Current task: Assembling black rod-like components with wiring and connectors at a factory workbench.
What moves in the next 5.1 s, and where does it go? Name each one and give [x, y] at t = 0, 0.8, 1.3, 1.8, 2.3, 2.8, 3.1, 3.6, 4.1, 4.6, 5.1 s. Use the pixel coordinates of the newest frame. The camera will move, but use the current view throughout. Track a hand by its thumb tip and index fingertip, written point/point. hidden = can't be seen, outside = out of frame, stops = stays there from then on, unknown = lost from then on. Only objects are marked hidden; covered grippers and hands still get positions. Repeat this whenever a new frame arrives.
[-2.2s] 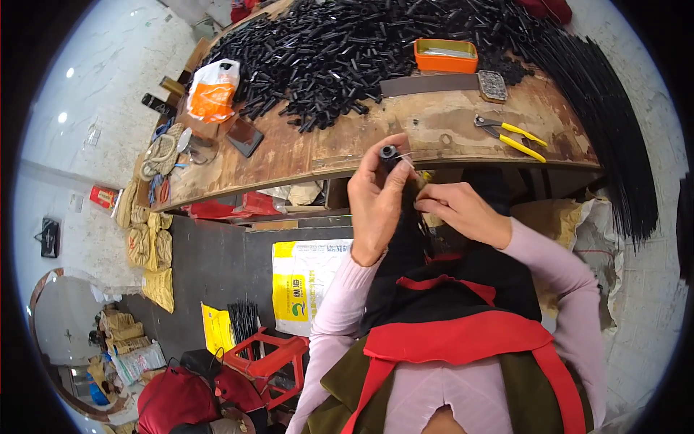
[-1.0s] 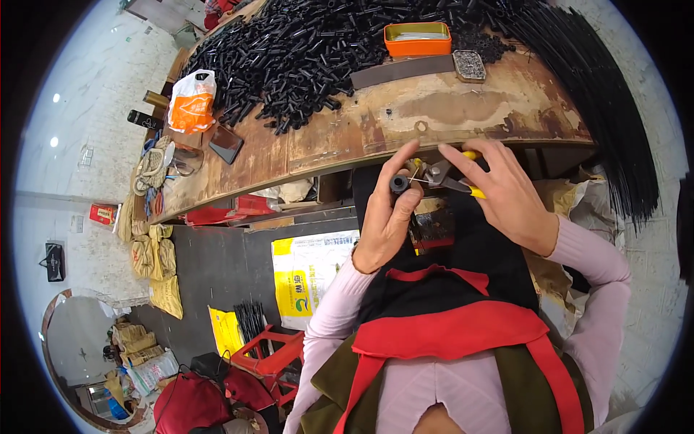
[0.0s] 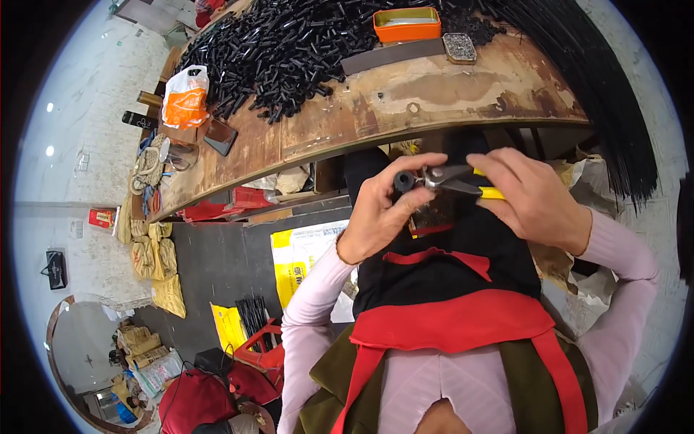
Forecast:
yellow-handled end-cutting pliers: [461, 180] [462, 172] [461, 172] [460, 179] [460, 97] [457, 49] [455, 36] [477, 41] [514, 99] [509, 116] [490, 126]
black rod assembly with tubular connector: [406, 184] [404, 172] [408, 171] [406, 171] [364, 147] [355, 128] [370, 145] [405, 176] [423, 162] [433, 161] [429, 164]
left hand: [432, 196]/[437, 159] [429, 184]/[436, 158] [430, 181]/[439, 159] [431, 181]/[423, 171] [372, 143]/[378, 121] [352, 129]/[382, 127] [361, 145]/[394, 130] [396, 166]/[429, 159] [421, 155]/[443, 136] [431, 154]/[452, 131] [420, 157]/[447, 132]
right hand: [488, 192]/[479, 156] [483, 190]/[486, 155] [483, 197]/[480, 166] [470, 201]/[475, 202] [475, 105]/[465, 91] [475, 55]/[468, 44] [460, 47]/[465, 44] [461, 51]/[458, 54] [471, 143]/[470, 131] [471, 156]/[466, 145] [449, 160]/[447, 156]

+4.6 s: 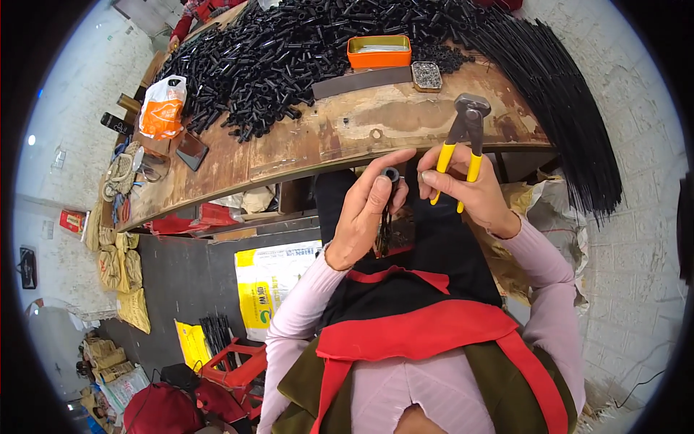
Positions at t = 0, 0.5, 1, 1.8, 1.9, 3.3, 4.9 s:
yellow-handled end-cutting pliers: [463, 141] [445, 151] [449, 155] [442, 148] [442, 148] [427, 205] [517, 103]
black rod assembly with tubular connector: [389, 184] [385, 187] [386, 186] hidden hidden [379, 184] [239, 224]
right hand: [426, 180]/[423, 169] [405, 183]/[404, 180] [405, 184]/[404, 180] [404, 177]/[398, 175] [403, 177]/[398, 176] [429, 217]/[418, 206] [517, 109]/[522, 94]

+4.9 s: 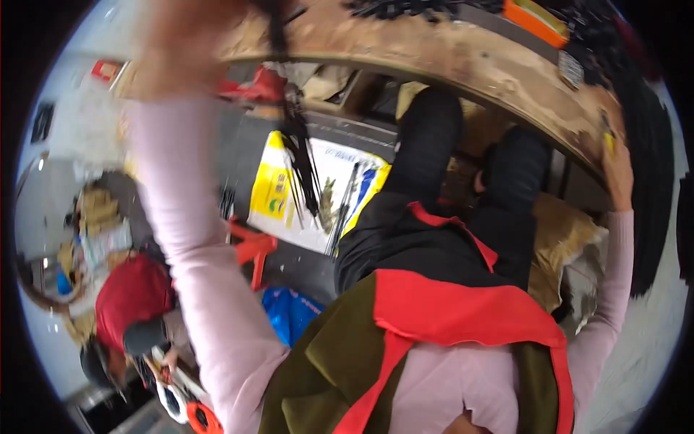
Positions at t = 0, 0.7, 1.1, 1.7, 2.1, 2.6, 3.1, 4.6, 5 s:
yellow-handled end-cutting pliers: [607, 136] [582, 117] [605, 146] stops
bunch of thin black rods: hidden hidden hidden hidden hidden [649, 144] hidden hidden outside
left hand: outside [370, 132]/[374, 121] [465, 169]/[472, 163] [475, 195]/[482, 189] [457, 195]/[465, 187] [456, 202]/[462, 195] [465, 207]/[473, 200] unknown
right hand: [606, 141]/[614, 132] [573, 118]/[576, 112] [636, 157]/[636, 152] [642, 149]/[644, 149] [651, 153]/[651, 153] [649, 149]/[650, 150] unknown

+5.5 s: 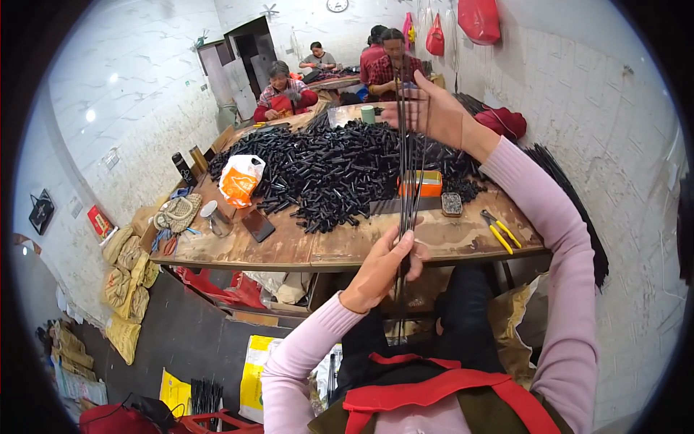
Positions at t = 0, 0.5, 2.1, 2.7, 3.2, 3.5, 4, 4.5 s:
bunch of thin black rods: [408, 195] [392, 196] [412, 204] [420, 209] [420, 210] [414, 208] [410, 214] [401, 242]
left hand: [408, 229]/[421, 223] [385, 210]/[407, 215] [412, 215]/[425, 213] [418, 214]/[433, 217] [418, 223]/[434, 229] [410, 215]/[427, 225] [387, 207]/[414, 214] [384, 222]/[389, 218]
right hand: [417, 78]/[395, 99] [403, 190]/[393, 181] [409, 129]/[395, 137] [419, 172]/[402, 174] [418, 171]/[401, 176] [414, 175]/[395, 182] [403, 204]/[395, 202] [398, 262]/[393, 260]

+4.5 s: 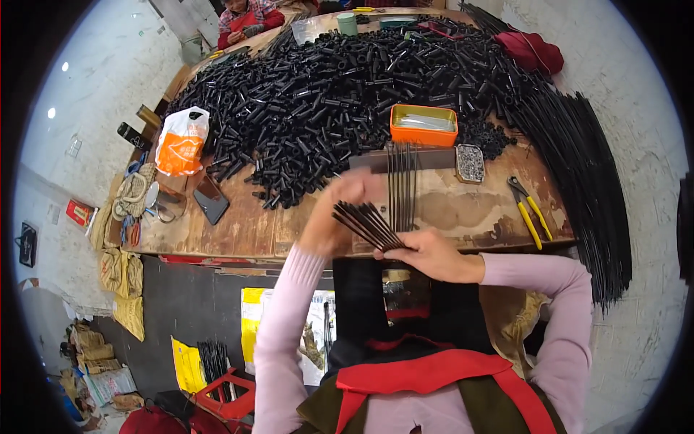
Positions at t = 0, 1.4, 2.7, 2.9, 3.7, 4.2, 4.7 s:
bunch of thin black rods: [395, 222] [407, 217] [399, 239] [398, 239] [398, 240] [397, 247] [400, 250]
thin silver wire: hidden [420, 116] [417, 201] [415, 202] [412, 202] [425, 209] [428, 217]
left hand: [368, 194]/[377, 185] [412, 234]/[412, 202] [401, 212]/[406, 196] [402, 211]/[406, 196] [396, 215]/[401, 197] [393, 223]/[399, 200] [404, 229]/[412, 205]
right hand: [389, 256]/[382, 249] [429, 116]/[429, 113] [468, 234]/[428, 206] [466, 234]/[424, 205] [476, 220]/[432, 195] [475, 220]/[459, 200] [479, 225]/[463, 210]

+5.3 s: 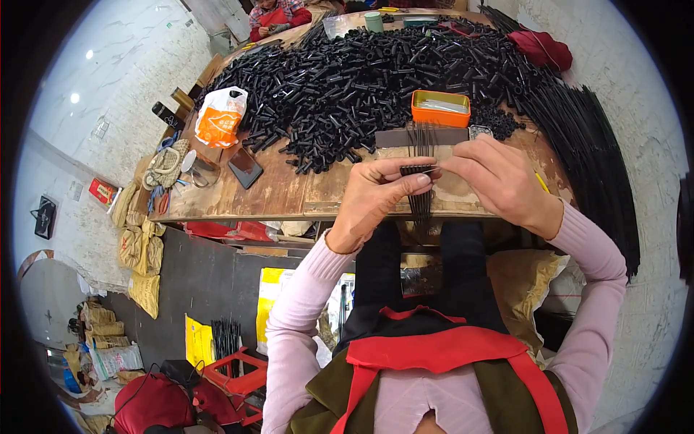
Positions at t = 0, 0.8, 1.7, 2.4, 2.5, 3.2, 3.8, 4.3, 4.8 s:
bunch of thin black rods: [420, 197] [423, 193] [421, 187] [419, 184] [420, 184] [418, 181] [419, 180] [422, 211] [422, 227]
thin silver wire: [436, 167] [430, 185] [437, 252] [448, 243] [447, 243] [454, 230] [463, 233] [440, 297] [428, 332]
thin silver wire: hidden hidden [423, 129] [421, 127] [421, 127] [423, 127] [418, 126] [424, 230] [423, 231]
thin silver wire: hidden hidden hidden hidden hidden hidden hidden [438, 107] [417, 129]
left hand: [424, 178]/[430, 161] [411, 218]/[417, 178] [407, 219]/[438, 188] [413, 221]/[436, 188] [412, 222]/[436, 188] [422, 228]/[438, 186] [427, 225]/[439, 189] [408, 223]/[438, 193] [409, 225]/[438, 197]
right hand: [466, 176]/[450, 159] [486, 93]/[484, 86] [444, 134]/[431, 125] [435, 129]/[432, 123] [434, 129]/[431, 124] [439, 126]/[437, 120] [436, 128]/[431, 122] [446, 104]/[446, 103] [444, 133]/[430, 125]

